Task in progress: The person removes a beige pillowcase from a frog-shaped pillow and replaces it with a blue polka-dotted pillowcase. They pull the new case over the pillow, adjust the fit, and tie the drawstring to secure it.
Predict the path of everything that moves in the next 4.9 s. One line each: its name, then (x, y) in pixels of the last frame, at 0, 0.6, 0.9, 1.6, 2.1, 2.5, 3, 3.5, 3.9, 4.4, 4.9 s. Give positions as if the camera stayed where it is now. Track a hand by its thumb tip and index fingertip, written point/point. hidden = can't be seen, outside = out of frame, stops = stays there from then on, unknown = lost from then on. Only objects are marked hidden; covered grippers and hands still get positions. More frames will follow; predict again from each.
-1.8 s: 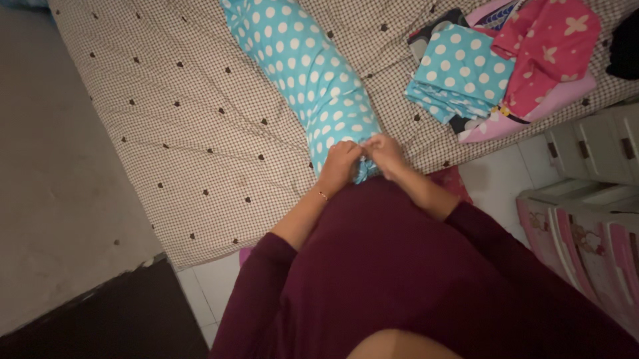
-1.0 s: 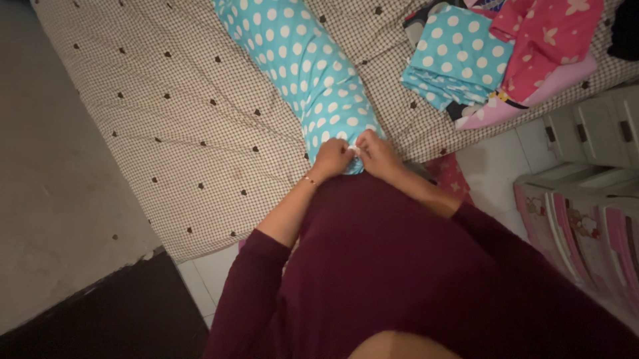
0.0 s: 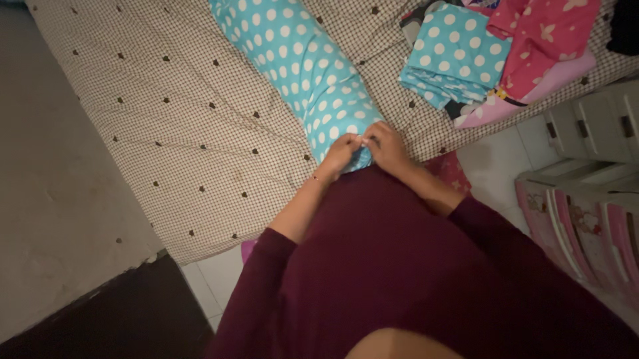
bolster pillow in blue polka-dot case: (297, 58) (298, 63) (298, 79) (308, 24) outside (280, 34) (290, 52) (280, 49) (309, 48) (306, 47) (302, 75)
left hand: (360, 139)/(363, 144) (309, 131)/(305, 122) (263, 107)/(261, 113) (303, 74)/(290, 41) (262, 54)/(243, 21) (324, 138)/(313, 134) (321, 146)/(310, 136) (298, 137)/(297, 133) (321, 128)/(330, 128) (326, 139)/(335, 137) (331, 159)/(317, 143)
right hand: (364, 141)/(366, 138) (352, 135)/(368, 103) (359, 113)/(354, 99) (363, 14)/outside (331, 4)/outside (361, 121)/(361, 115) (327, 133)/(329, 128) (325, 109)/(318, 111) (350, 155)/(359, 142) (339, 158)/(335, 154) (407, 162)/(403, 154)

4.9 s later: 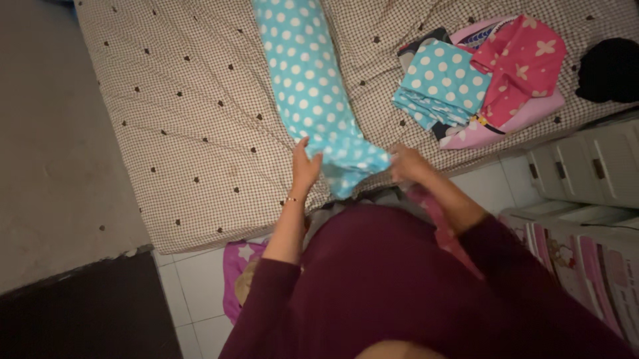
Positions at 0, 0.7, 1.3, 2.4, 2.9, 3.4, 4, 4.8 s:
bolster pillow in blue polka-dot case: (305, 72) (306, 44) (312, 54) (313, 58) (312, 49) (312, 51) (310, 45) (308, 44)
left hand: (321, 150)/(310, 135) (362, 142)/(363, 138) (351, 141)/(348, 134) (336, 153)/(335, 148) (301, 123)/(314, 132) (342, 142)/(352, 146) (340, 136)/(339, 133) (337, 122)/(335, 121)
right hand: (390, 163)/(388, 157) (466, 131)/(459, 132) (354, 136)/(352, 133) (347, 125)/(350, 125) (339, 139)/(341, 135) (344, 156)/(346, 148) (347, 131)/(345, 135) (339, 121)/(340, 120)

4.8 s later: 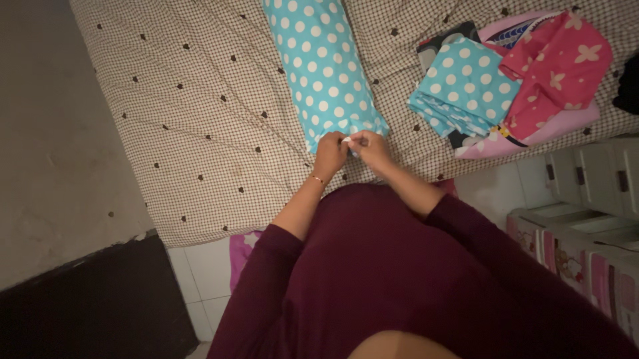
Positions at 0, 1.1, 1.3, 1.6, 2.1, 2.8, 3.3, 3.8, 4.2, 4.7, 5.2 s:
bolster pillow in blue polka-dot case: (318, 55) (318, 53) (320, 53) (322, 54) (323, 52) (323, 45) (324, 28) (316, 55) (300, 115) (322, 129) (354, 158)
left hand: (347, 141)/(345, 140) (347, 140)/(346, 145) (347, 140)/(344, 143) (350, 141)/(349, 139) (347, 141)/(345, 134) (356, 145)/(358, 141) (351, 150)/(354, 143) (309, 161)/(296, 154) (273, 126)/(249, 120) (319, 161)/(311, 151) (324, 205)/(300, 171)
right hand: (349, 141)/(350, 139) (353, 142)/(353, 139) (352, 144)/(353, 139) (351, 142)/(355, 139) (350, 143)/(355, 142) (360, 146)/(361, 140) (360, 148)/(357, 143) (344, 119)/(350, 113) (325, 203)/(320, 190) (351, 128)/(354, 126) (406, 127)/(404, 114)

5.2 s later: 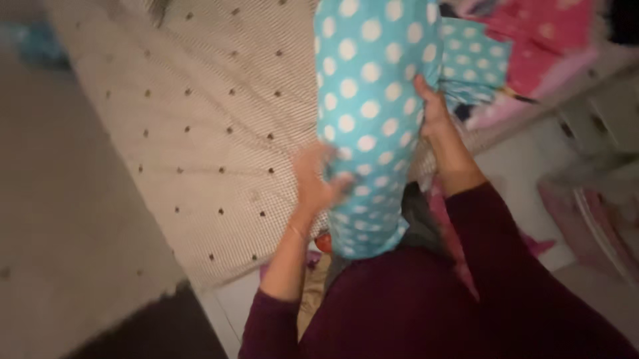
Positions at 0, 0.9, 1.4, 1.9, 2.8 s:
bolster pillow in blue polka-dot case: (371, 125) outside outside outside (561, 349)
left hand: (354, 179)/(321, 151) outside outside outside (447, 165)/(449, 156)
right hand: (415, 87)/(409, 79) outside outside outside (456, 182)/(451, 174)

